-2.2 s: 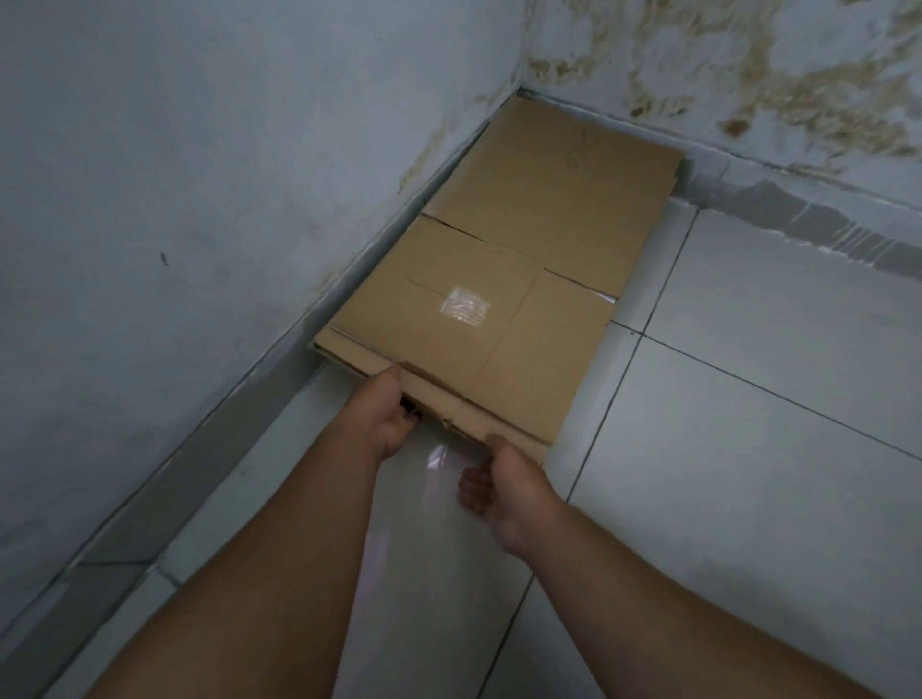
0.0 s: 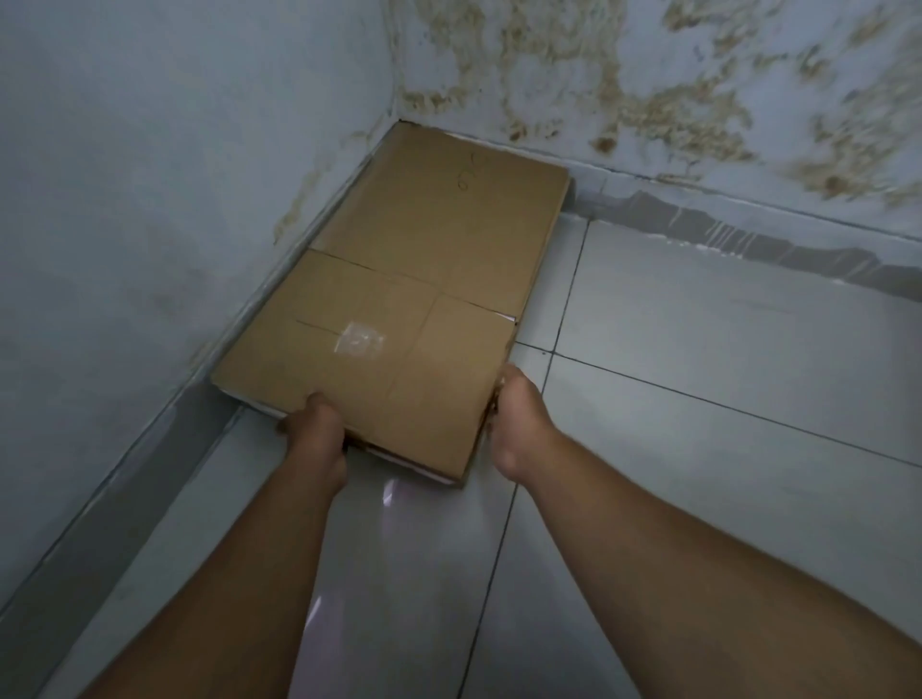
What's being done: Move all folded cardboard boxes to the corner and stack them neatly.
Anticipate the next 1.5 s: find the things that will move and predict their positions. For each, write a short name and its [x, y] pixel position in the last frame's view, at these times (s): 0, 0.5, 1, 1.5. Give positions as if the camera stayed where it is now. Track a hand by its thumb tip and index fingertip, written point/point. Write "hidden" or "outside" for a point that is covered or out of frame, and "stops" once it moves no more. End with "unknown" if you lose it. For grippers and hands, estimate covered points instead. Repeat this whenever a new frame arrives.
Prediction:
stack of flattened brown cardboard boxes: [411, 284] [409, 287] [397, 297] [394, 294]
left hand: [312, 393]/[311, 403] [317, 393]/[329, 386] [285, 391]/[312, 382] [302, 404]/[280, 402]
right hand: [498, 372]/[466, 378] [477, 399]/[463, 403] [381, 481]/[392, 490] [400, 398]/[405, 422]

